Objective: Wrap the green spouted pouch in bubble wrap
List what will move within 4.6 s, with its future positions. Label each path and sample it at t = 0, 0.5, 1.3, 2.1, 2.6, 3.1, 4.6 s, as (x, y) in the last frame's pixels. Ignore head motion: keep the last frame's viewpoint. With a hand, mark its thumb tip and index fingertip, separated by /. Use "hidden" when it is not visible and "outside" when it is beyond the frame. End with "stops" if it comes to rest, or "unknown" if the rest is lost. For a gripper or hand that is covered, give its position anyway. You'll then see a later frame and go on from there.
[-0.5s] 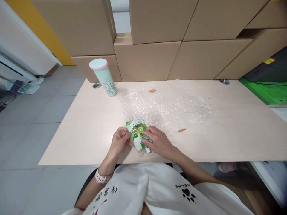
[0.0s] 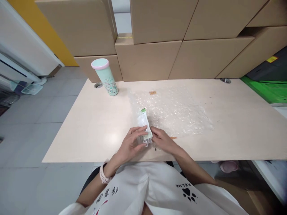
green spouted pouch: (145, 125) (147, 126) (143, 128) (154, 126) (154, 125) (156, 124) (153, 124)
clear bubble wrap sheet: (170, 113) (170, 113) (169, 116) (167, 116) (166, 114) (162, 117) (155, 115)
left hand: (146, 144)/(148, 134) (150, 145)/(155, 143) (137, 133)/(133, 119) (154, 144)/(159, 134) (149, 135)/(146, 120) (153, 141)/(163, 138) (151, 136)/(156, 129)
right hand: (148, 134)/(147, 138) (158, 128)/(154, 128) (149, 134)/(145, 125) (167, 132)/(163, 129) (157, 140)/(156, 129) (158, 133)/(158, 142) (157, 130)/(155, 130)

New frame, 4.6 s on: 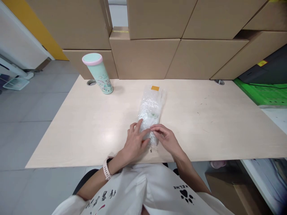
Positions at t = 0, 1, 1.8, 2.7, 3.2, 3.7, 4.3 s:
green spouted pouch: (149, 125) (149, 141) (146, 128) (146, 128) (145, 116) (140, 130) (149, 125)
clear bubble wrap sheet: (152, 116) (149, 130) (146, 130) (146, 131) (143, 108) (145, 112) (157, 112)
left hand: (146, 138)/(151, 130) (145, 127)/(154, 118) unknown
right hand: (153, 132)/(151, 131) (154, 139)/(155, 131) (152, 127)/(156, 120) (159, 120)/(159, 117) (145, 124)/(157, 102) (152, 120)/(148, 115) (168, 112)/(168, 117)

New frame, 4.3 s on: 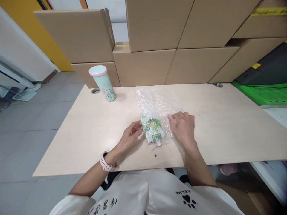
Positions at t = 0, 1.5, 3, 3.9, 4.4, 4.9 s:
green spouted pouch: (152, 129) (159, 129) (150, 133) (148, 132) stops
clear bubble wrap sheet: (159, 116) (169, 119) (172, 122) (178, 120) (178, 121) (179, 123)
left hand: (144, 130)/(143, 122) (133, 129)/(134, 129) (136, 131)/(135, 120) (142, 136)/(150, 133) (140, 130)/(135, 120) (143, 134)/(144, 127)
right hand: (171, 115)/(171, 120) (163, 122)/(167, 122) (152, 129)/(150, 125) (154, 126)/(152, 126) (148, 136)/(147, 134) (151, 127)/(149, 130)

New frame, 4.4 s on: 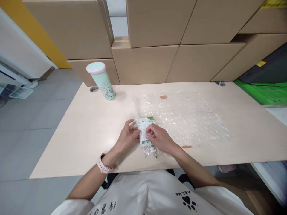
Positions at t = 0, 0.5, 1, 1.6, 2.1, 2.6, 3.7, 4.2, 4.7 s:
green spouted pouch: (147, 132) (147, 131) (153, 125) (152, 126) (149, 125) (150, 126) (152, 126) (152, 128) (152, 128)
clear bubble wrap sheet: (179, 121) (181, 124) (173, 119) (170, 117) (164, 118) (154, 119) (152, 119) stops
left hand: (140, 130)/(135, 120) (144, 135)/(145, 127) (153, 149)/(161, 135) (153, 150)/(160, 136) (139, 131)/(137, 117) (157, 151)/(162, 134) (162, 144)/(163, 131) (156, 143)/(156, 139) (146, 134)/(153, 131)
right hand: (149, 136)/(148, 135) (152, 127)/(150, 131) (160, 121)/(165, 132) (155, 127)/(159, 123) (155, 125)/(155, 123) (152, 131)/(152, 135) (170, 118)/(176, 121) (159, 128)/(153, 127) (158, 127)/(155, 129)

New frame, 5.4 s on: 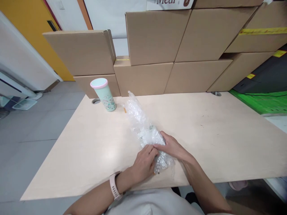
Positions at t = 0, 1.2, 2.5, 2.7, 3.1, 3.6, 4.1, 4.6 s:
green spouted pouch: (152, 142) (157, 140) (151, 138) (152, 138) (151, 139) (147, 130) stops
clear bubble wrap sheet: (147, 133) (158, 144) (153, 141) (153, 142) (153, 141) (147, 131) (147, 132) (147, 133)
left hand: (149, 160)/(158, 159) (157, 158)/(145, 124) (157, 146)/(153, 127) (155, 144)/(152, 127) (139, 131)/(138, 127) (140, 131)/(137, 128) (134, 128)/(138, 128) (148, 139)/(141, 129)
right hand: (154, 144)/(155, 139) (162, 146)/(160, 135) (152, 135)/(149, 124) (153, 134)/(152, 122) (164, 128)/(161, 124) (147, 147)/(149, 126) (155, 138)/(154, 135) (150, 158)/(157, 123)

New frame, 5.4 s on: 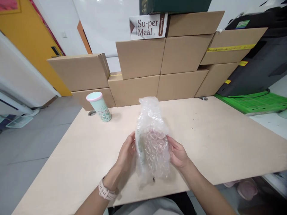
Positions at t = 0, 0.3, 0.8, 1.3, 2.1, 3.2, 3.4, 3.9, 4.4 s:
green spouted pouch: (143, 149) (151, 147) (152, 145) (138, 152) (147, 145) (159, 134) (148, 144) (145, 147) (144, 147)
clear bubble wrap sheet: (152, 142) (170, 128) (169, 134) (163, 139) (176, 137) (176, 135) (175, 136) (174, 135) (177, 136)
left hand: (133, 136)/(134, 133) (129, 136)/(126, 132) (136, 139)/(137, 134) (127, 137)/(121, 129) (136, 146)/(134, 136) (137, 146)/(134, 138) (137, 143)/(135, 137) (138, 145)/(135, 140) (141, 149)/(135, 142)
right hand: (171, 132)/(162, 133) (207, 118)/(207, 113) (160, 147)/(154, 142) (153, 153)/(149, 141) (153, 152)/(151, 143) (160, 140)/(161, 130) (151, 146)/(149, 138) (148, 152)/(146, 140) (145, 151)/(147, 140)

